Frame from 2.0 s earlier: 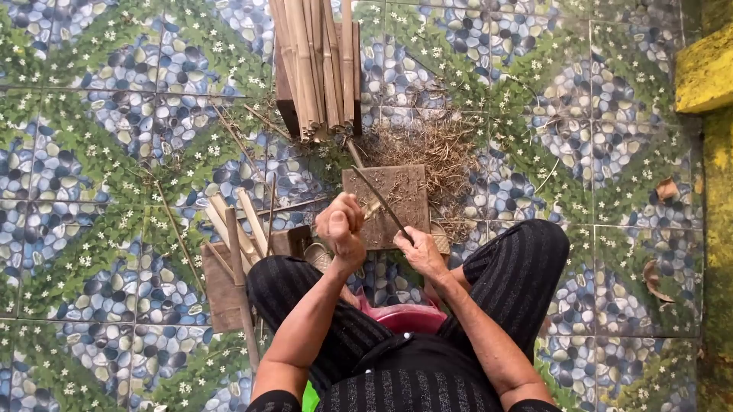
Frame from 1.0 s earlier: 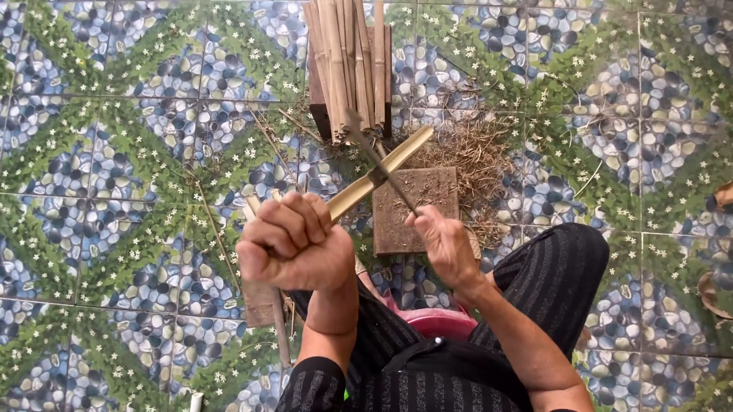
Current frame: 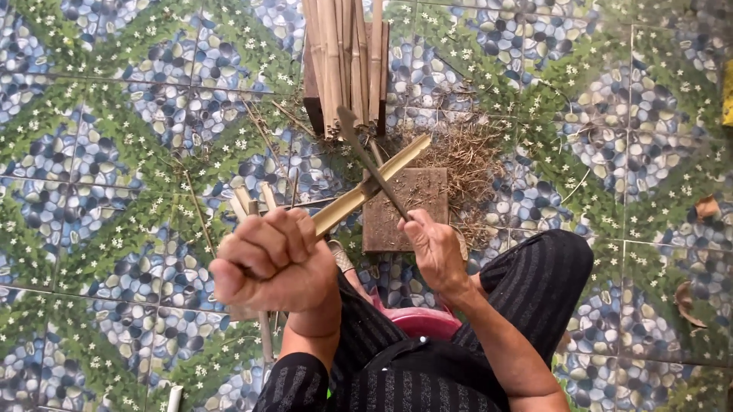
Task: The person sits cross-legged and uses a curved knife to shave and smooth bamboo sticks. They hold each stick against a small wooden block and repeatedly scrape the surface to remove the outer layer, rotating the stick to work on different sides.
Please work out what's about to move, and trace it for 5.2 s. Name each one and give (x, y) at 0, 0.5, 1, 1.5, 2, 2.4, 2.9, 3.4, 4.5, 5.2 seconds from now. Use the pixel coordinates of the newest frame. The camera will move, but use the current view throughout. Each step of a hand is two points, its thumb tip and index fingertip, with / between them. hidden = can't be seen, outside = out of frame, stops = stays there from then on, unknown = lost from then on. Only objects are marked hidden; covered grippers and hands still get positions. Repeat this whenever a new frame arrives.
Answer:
split bamboo stick: (341, 207) (331, 216) (325, 227) (345, 207) (324, 229) (329, 214) (343, 206) (341, 211) (431, 212) (415, 199)
curved knife: (377, 175) (401, 165) (426, 161) (440, 158) (412, 171) (355, 195) (376, 193) (441, 177) (447, 184) (420, 171)
left hand: (214, 266)/(263, 277) (205, 267)/(247, 293) (176, 302)/(228, 313) (225, 254)/(271, 268) (176, 291)/(229, 303) (203, 268)/(253, 281) (225, 245)/(270, 262) (190, 235)/(232, 260) (338, 167)/(346, 147) (466, 291)/(474, 260)
right hand: (411, 224)/(402, 231) (427, 203)/(420, 214) (442, 190)/(433, 200) (458, 191)/(438, 207) (423, 205)/(415, 210) (395, 239)/(382, 247) (403, 231)/(393, 247) (452, 194)/(439, 213) (452, 235)/(453, 237) (423, 210)/(428, 218)

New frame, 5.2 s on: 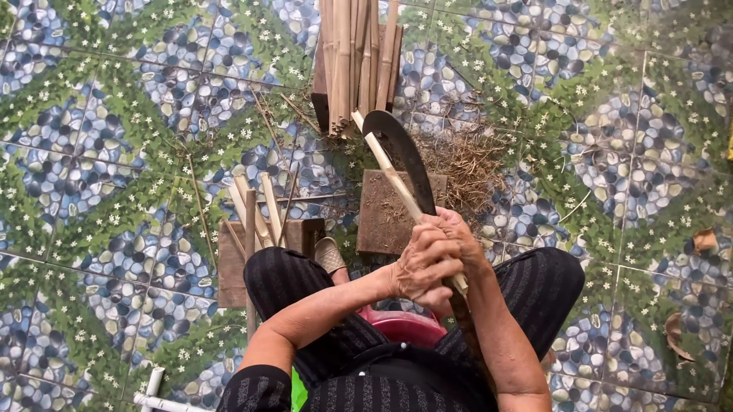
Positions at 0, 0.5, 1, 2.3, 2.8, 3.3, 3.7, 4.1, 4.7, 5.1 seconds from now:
split bamboo stick: (410, 203) (405, 215) (356, 188) (347, 206) (348, 206) (343, 207) (342, 206) (342, 205) (318, 196) (314, 206)
curved knife: (418, 175) (417, 177) (396, 197) (372, 205) (371, 212) (363, 221) (369, 214) (371, 204) (406, 172) (410, 171)
left hand: (450, 298)/(462, 269) (405, 219)/(398, 208) (337, 172)/(340, 190) (309, 215)/(327, 219) (307, 215)/(327, 217) (297, 211)/(319, 216) (296, 208)/(317, 213) (295, 207)/(316, 211) (212, 215)/(245, 225) (200, 232)/(231, 243)
right hand: (417, 214)/(421, 223) (432, 216)/(416, 218) (404, 237)/(402, 237) (385, 241)/(386, 243) (381, 243)/(382, 246) (372, 249)/(372, 251) (378, 242)/(379, 244) (382, 236)/(382, 238) (417, 208)/(417, 211) (420, 203)/(420, 209)

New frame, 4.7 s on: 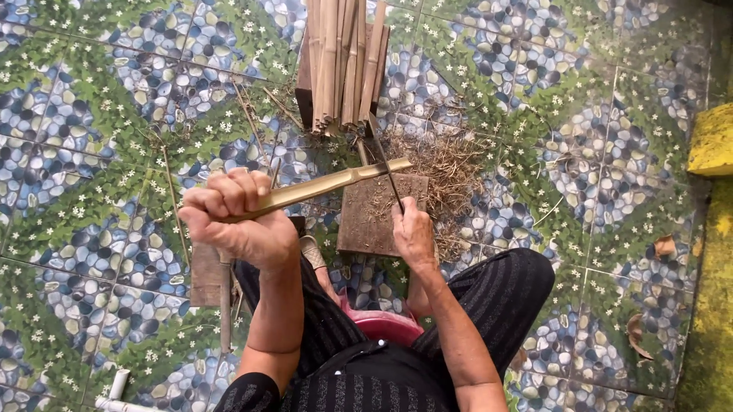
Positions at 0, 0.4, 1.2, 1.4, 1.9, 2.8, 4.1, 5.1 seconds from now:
split bamboo stick: (298, 191) (294, 201) (289, 202) (293, 200) (332, 189) (328, 205) (334, 204) (333, 200)
curved knife: (388, 171) (392, 170) (387, 170) (437, 182) (370, 192) (348, 208) (354, 198) (347, 204)
left hand: (184, 208)/(220, 219) (171, 224)/(204, 237) (153, 237)/(191, 248) (181, 218)/(219, 223) (317, 184)/(312, 193) (293, 214)/(306, 227) (299, 203)/(307, 219) (294, 204)/(307, 218)
right hand: (398, 207)/(398, 211) (401, 203)/(401, 208) (396, 209)/(398, 214) (432, 205)/(432, 210) (385, 218)/(373, 227) (363, 234)/(361, 246) (367, 221)/(368, 238) (362, 226)/(361, 242)

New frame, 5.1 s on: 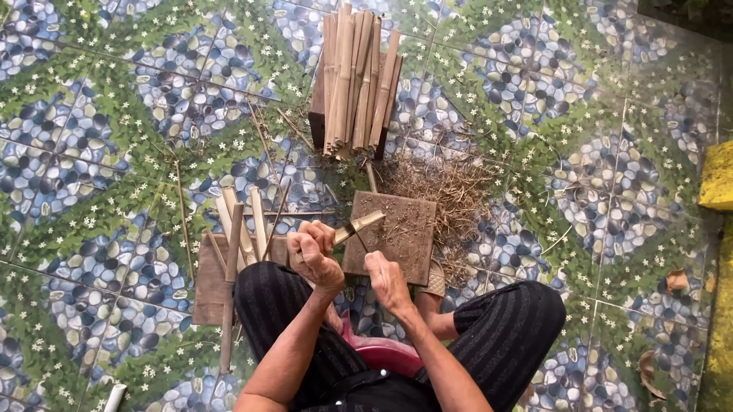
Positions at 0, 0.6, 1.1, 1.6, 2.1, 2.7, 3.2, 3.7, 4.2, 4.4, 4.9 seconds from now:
split bamboo stick: (342, 232) (317, 232) (323, 237) (321, 222) (326, 233) (329, 236) (330, 235) (332, 238) (333, 233) (334, 229) (325, 241)
curved knife: (355, 232) (383, 205) (394, 202) (434, 207) (349, 242) (360, 243) (357, 243) (360, 246) (355, 229) (368, 216) (379, 215)
left hand: (304, 236)/(316, 250) (218, 240)/(234, 265) (217, 255)/(238, 274) (275, 223)/(271, 220) (296, 226)/(299, 228) (306, 229)/(304, 231) (303, 227)/(301, 228) (303, 229)/(302, 231) (319, 207)/(320, 227) (287, 214)/(294, 238) (252, 235)/(269, 259)
right hand: (369, 255)/(367, 271) (394, 241)/(394, 251) (405, 232)/(401, 246) (438, 238)/(427, 248) (362, 265)/(354, 271) (369, 264)/(365, 277) (366, 265)/(361, 278) (370, 267)/(365, 279) (370, 262)/(366, 274) (387, 258)/(384, 267) (397, 259)/(393, 262)

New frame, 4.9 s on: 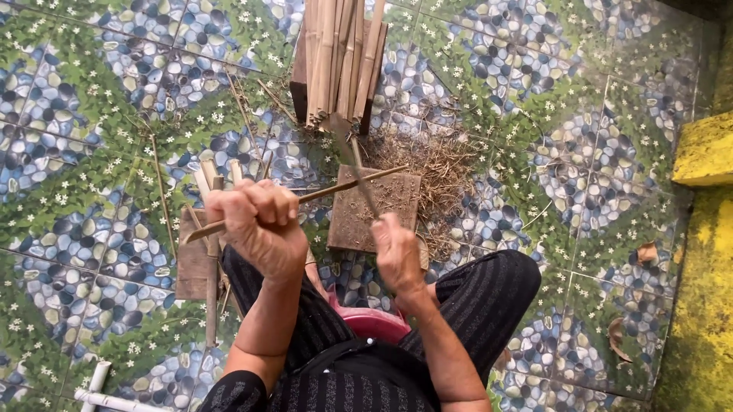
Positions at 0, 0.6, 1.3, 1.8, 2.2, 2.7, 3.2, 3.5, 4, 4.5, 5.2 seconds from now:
split bamboo stick: (302, 199) (339, 208) (313, 202) (323, 200) (319, 205) (316, 210) (321, 204) (328, 194) (338, 174) (334, 175) (319, 176)
curved knife: (361, 181) (369, 182) (404, 177) (328, 207) (341, 205) (335, 204) (337, 206) (365, 191) (369, 188) (348, 189) (345, 188)
left hand: (225, 192)/(245, 218) (341, 227)/(322, 240) (253, 228)/(274, 219) (289, 191)/(297, 207) (287, 197)/(293, 212) (280, 205)/(290, 222) (299, 196)/(302, 211) (310, 192)/(306, 194) (331, 155)/(330, 166) (321, 156)/(321, 169) (326, 158)/(318, 170)
right hand: (378, 224)/(374, 228) (388, 223)/(371, 237) (413, 204)/(403, 220) (349, 236)/(342, 248) (353, 235)/(348, 245) (347, 235)/(349, 245) (353, 232)/(350, 243) (373, 216)/(371, 230) (379, 213)/(374, 227) (363, 226)/(362, 223) (356, 224)/(365, 213)

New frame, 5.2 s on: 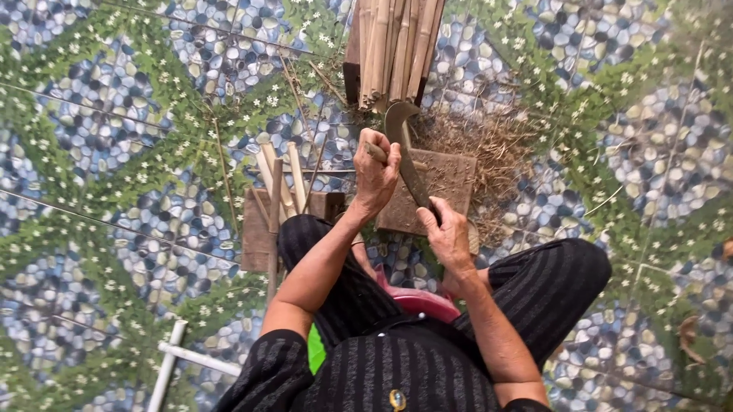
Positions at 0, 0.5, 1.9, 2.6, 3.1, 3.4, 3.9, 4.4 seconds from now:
split bamboo stick: (386, 159) (394, 162) (397, 167) (392, 151) (401, 159) (383, 163) (389, 166) (390, 165)
curved knife: (409, 172) (402, 180) (408, 180) (410, 170) (423, 159) (400, 176) (402, 178) (406, 180)
left hand: (394, 141)/(385, 153) (382, 146)/(377, 158) (394, 150)/(380, 161) (357, 141)/(372, 143) (369, 150)/(382, 151) (374, 150)/(380, 157) (385, 172)/(382, 161) (381, 175)/(381, 168)
right hand: (419, 208)/(427, 197) (412, 213)/(417, 202) (419, 213)/(420, 198) (427, 207)/(429, 185) (436, 194)/(434, 178) (403, 209)/(410, 191) (410, 210)/(410, 199) (414, 213)/(412, 211)

